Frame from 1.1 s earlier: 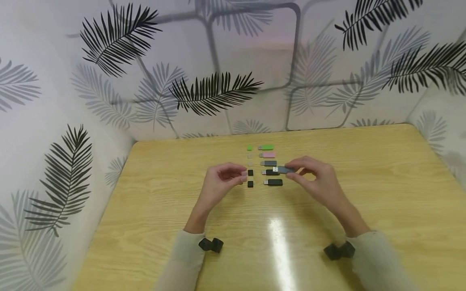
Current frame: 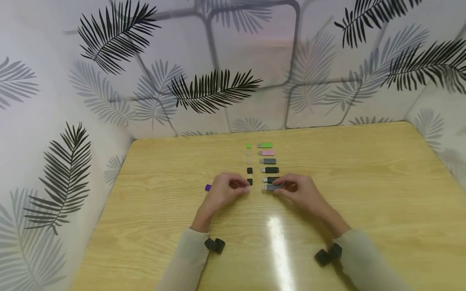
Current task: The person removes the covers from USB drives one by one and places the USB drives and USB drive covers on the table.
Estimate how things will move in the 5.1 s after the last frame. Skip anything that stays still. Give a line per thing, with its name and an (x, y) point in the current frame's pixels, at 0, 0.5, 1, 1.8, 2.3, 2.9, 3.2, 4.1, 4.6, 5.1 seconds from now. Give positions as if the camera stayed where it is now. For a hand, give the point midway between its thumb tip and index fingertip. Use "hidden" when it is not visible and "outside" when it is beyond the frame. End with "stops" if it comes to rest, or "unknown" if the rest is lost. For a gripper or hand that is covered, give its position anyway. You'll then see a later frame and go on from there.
purple USB drive: (208, 188) (208, 188) (208, 188) (208, 188) (210, 188) (212, 189) (212, 192) (223, 190) (234, 191) (248, 192)
clear USB cap: hidden hidden hidden hidden hidden (220, 191) (219, 190) (229, 186) (239, 187) (251, 186)
left hand: (249, 184) (252, 187) (252, 190) (250, 186) (239, 178) (219, 185) (216, 188) (225, 188) (235, 188) (247, 187)
right hand: (272, 185) (273, 187) (275, 188) (275, 184) (274, 178) (273, 177) (269, 178) (242, 181) (240, 184) (252, 182)

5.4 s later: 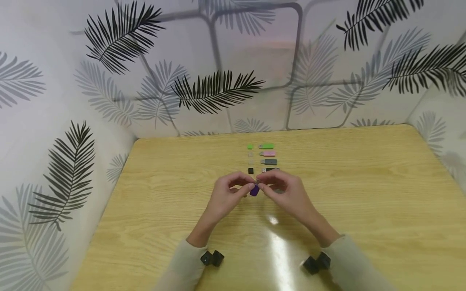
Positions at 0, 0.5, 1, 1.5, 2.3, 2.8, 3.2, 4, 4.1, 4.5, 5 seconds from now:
purple USB drive: (255, 190) (260, 187) (263, 183) (267, 184) (265, 184) (265, 185) (265, 186) (286, 174) (284, 175) (287, 180) (285, 186)
clear USB cap: (257, 184) (260, 179) (258, 179) (259, 184) (256, 184) (256, 184) (256, 186) (243, 181) (244, 182) (245, 187) (245, 192)
left hand: (254, 181) (258, 177) (256, 177) (257, 181) (257, 183) (257, 183) (257, 184) (245, 179) (246, 180) (247, 183) (247, 187)
right hand: (257, 180) (263, 179) (263, 182) (264, 182) (264, 183) (265, 184) (267, 185) (286, 175) (285, 176) (286, 178) (286, 184)

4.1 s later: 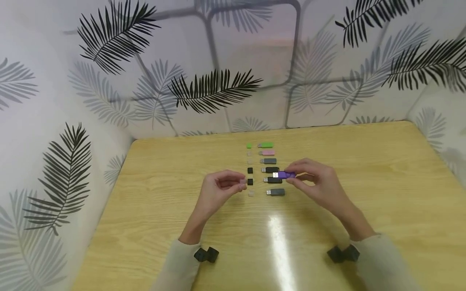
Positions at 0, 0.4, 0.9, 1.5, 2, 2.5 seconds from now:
purple USB drive: (284, 175) (286, 180) (285, 185) (281, 196) (279, 201) hidden
clear USB cap: (243, 182) (245, 187) (244, 192) (247, 199) (250, 203) hidden
left hand: (245, 180) (246, 183) (247, 187) (250, 195) (252, 198) unknown
right hand: (284, 175) (286, 178) (286, 184) (282, 194) (280, 197) unknown

